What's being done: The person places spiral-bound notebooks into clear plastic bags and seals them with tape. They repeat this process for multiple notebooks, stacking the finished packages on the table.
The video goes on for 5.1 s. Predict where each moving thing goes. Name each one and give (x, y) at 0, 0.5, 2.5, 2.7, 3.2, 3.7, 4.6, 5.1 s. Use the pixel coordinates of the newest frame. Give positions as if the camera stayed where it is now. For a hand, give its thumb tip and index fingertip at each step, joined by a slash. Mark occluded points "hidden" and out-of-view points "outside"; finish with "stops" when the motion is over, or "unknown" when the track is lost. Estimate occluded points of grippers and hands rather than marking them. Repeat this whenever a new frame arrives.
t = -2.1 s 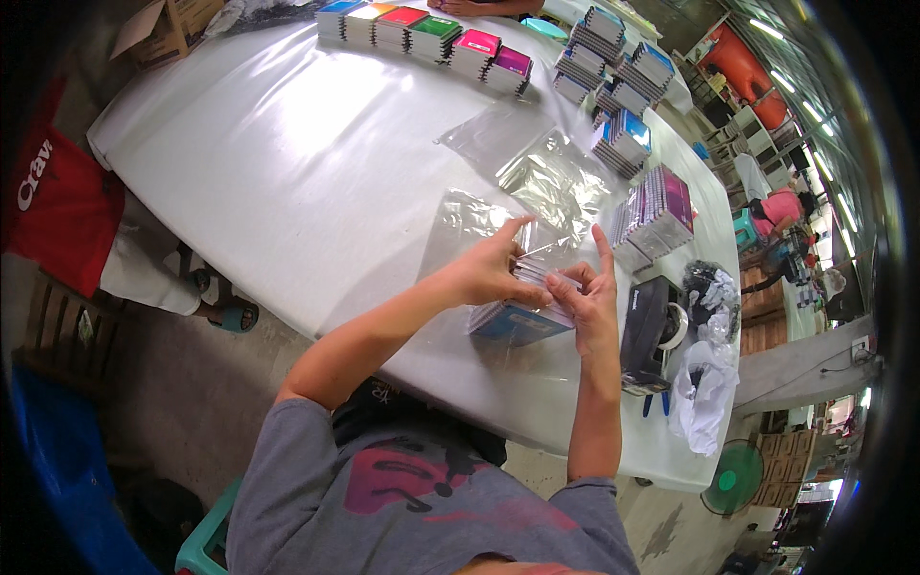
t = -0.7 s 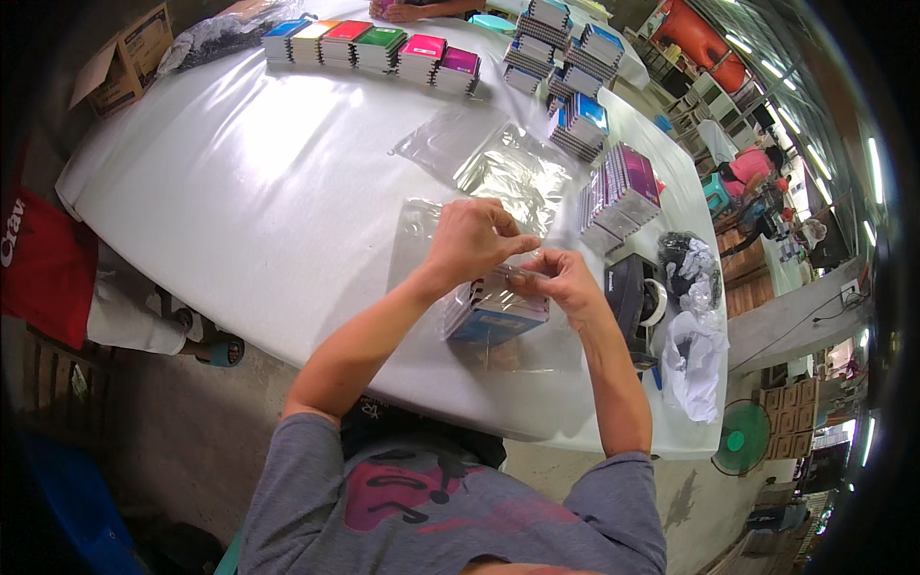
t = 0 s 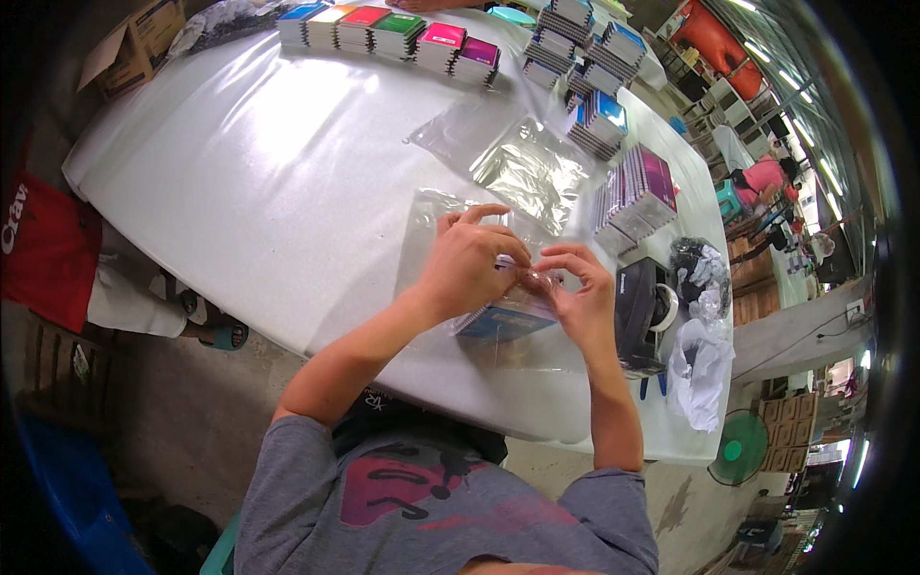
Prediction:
wrapped notebook bundle with purple cover: (506, 302) (516, 303) (524, 303) (523, 303) (529, 300) (526, 302) (528, 313) (673, 307)
left hand: (519, 271)/(524, 259) (513, 311)/(543, 244) (499, 316)/(521, 297) (496, 319)/(524, 299) (503, 321)/(523, 275) (494, 324)/(536, 297) (504, 332)/(541, 279) (549, 321)/(556, 250)
right hand: (534, 279)/(536, 266) (557, 318)/(531, 293) (644, 396)/(642, 396) (664, 398)/(671, 391) (541, 309)/(520, 313) (520, 320)/(503, 323) (565, 351)/(550, 327) (670, 325)/(684, 293)

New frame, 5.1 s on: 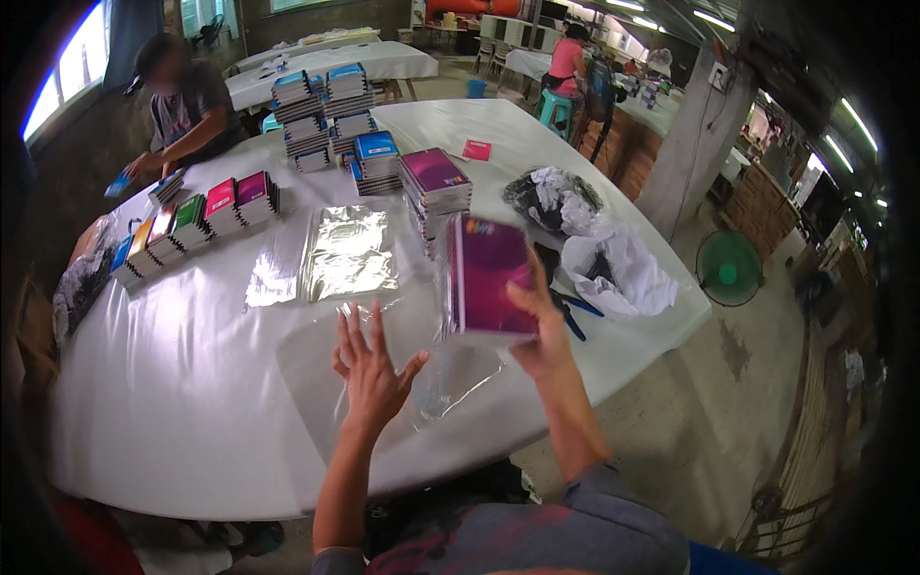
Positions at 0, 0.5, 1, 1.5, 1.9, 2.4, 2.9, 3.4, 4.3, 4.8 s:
wrapped notebook bundle with purple cover: (489, 280) (505, 117) (439, 152) stops
left hand: (433, 363)/(389, 310) (444, 420)/(427, 364) (450, 417)/(428, 365) (454, 416)/(429, 362) (457, 415)/(431, 359) (435, 356)/(397, 308) (436, 376)/(404, 323) unknown
right hand: (513, 288)/(517, 244) (543, 111)/(533, 95) (464, 130)/(453, 134) (485, 125)/(490, 108) (369, 251)/(357, 252) (313, 245)/(301, 245) (376, 216)/(364, 212) (362, 223)/(361, 210) (404, 142)/(402, 159) (400, 139)/(409, 154)

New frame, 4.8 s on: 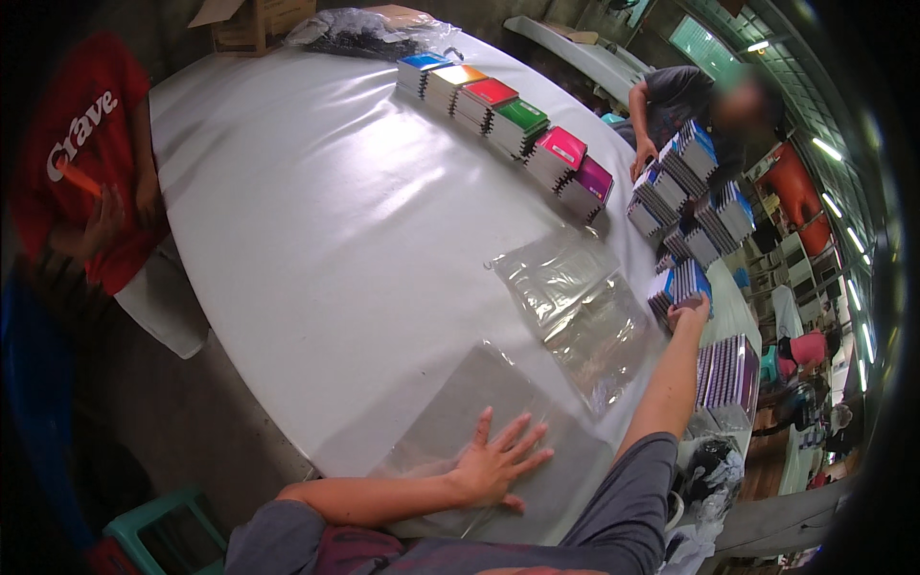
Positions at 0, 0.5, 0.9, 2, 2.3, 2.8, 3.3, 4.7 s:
spiral notebook stack with blue cover: (687, 286) (700, 280) (673, 345) (522, 462) (505, 468) (554, 473) (547, 494) (571, 482)
clear plastic wrapping sheet: (496, 438) (496, 438) (496, 438) (496, 438) (496, 438) (496, 438) (496, 438) (504, 470)
right hand: (702, 289)/(689, 302) (708, 291)/(702, 293) (700, 381)/(697, 349) (491, 489)/(566, 453) (483, 492)/(566, 467) (533, 483)/(564, 449) (531, 498)/(536, 474) (567, 491)/(565, 467)

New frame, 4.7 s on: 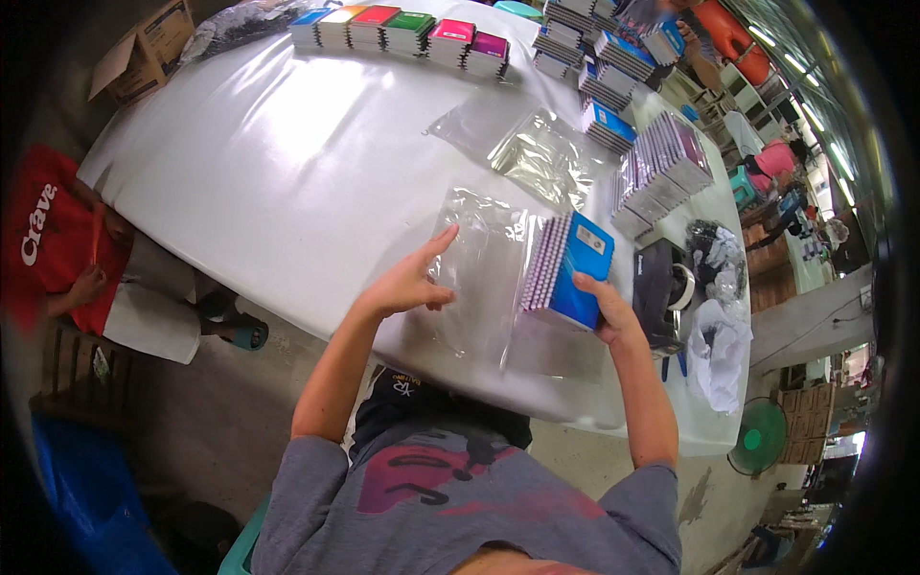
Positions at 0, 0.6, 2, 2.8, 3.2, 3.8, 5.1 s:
spiral notebook stack with blue cover: (571, 269) (526, 270) (527, 274) (527, 272) (521, 281) (528, 281) (534, 279)
clear plastic wrapping sheet: (510, 287) (522, 289) (522, 289) (522, 289) (522, 289) (522, 289) (545, 299)
left hand: (449, 299)/(455, 226) (485, 304)/(496, 226) (520, 318)/(532, 236) (554, 308)/(533, 235) (523, 216)/(514, 194) (521, 290)/(531, 254) (524, 327)/(533, 258)
right hand: (571, 278)/(563, 269) (513, 275)/(514, 271) (515, 285)/(518, 283) (516, 282)/(563, 261) (524, 282)/(565, 250) (532, 281)/(565, 248) (557, 349)/(586, 333)

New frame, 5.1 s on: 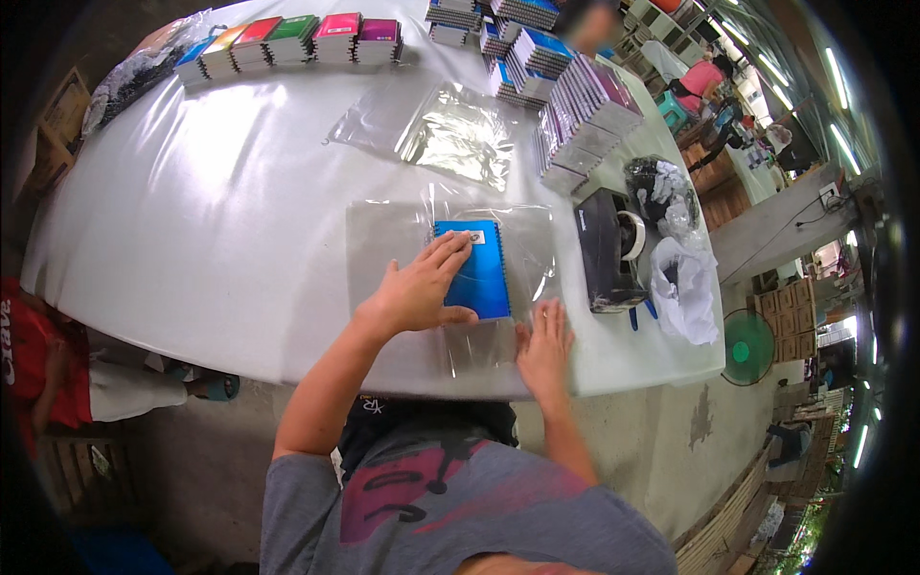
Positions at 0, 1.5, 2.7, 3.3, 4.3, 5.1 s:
clear plastic wrapping sheet: (492, 280) (505, 281) (483, 282) (488, 279) (472, 278) (474, 279)
left hand: (475, 322)/(466, 246) (473, 320)/(462, 245) (463, 313)/(504, 255) (462, 319)/(484, 245) (467, 308)/(454, 248) (493, 314)/(480, 248)
right hand: (517, 327)/(543, 303) (541, 274)/(560, 260) (510, 295)/(547, 226) (511, 228)/(527, 180) (490, 280)/(490, 270) (487, 279)/(473, 265)

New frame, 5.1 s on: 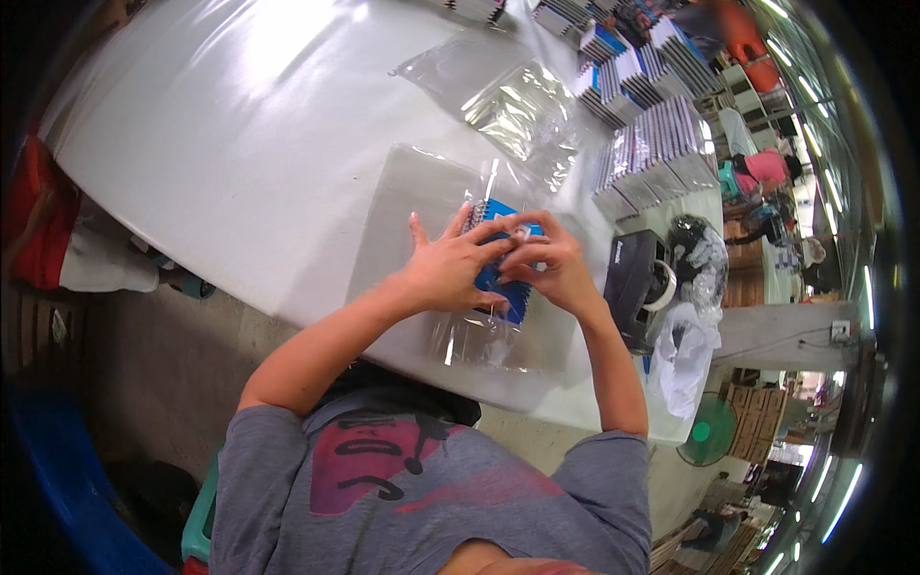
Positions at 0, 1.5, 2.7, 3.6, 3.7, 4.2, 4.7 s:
spiral notebook stack with blue cover: (502, 263) (501, 260) (500, 261) (511, 260) (523, 257) (504, 260) (513, 263)
clear plastic wrapping sheet: (499, 270) (499, 268) (499, 267) (511, 260) (521, 260) (503, 263) (513, 263)
left hand: (504, 313)/(514, 240) (489, 279)/(506, 227) (489, 279)/(504, 222) (504, 314)/(469, 210) (514, 329)/(484, 206) (519, 314)/(480, 204) (513, 311)/(482, 224)
right hand: (510, 274)/(503, 255) (654, 340)/(646, 339) (486, 242)/(521, 171) (505, 270)/(532, 233) (507, 287)/(560, 233) (469, 299)/(540, 231) (476, 301)/(536, 239)

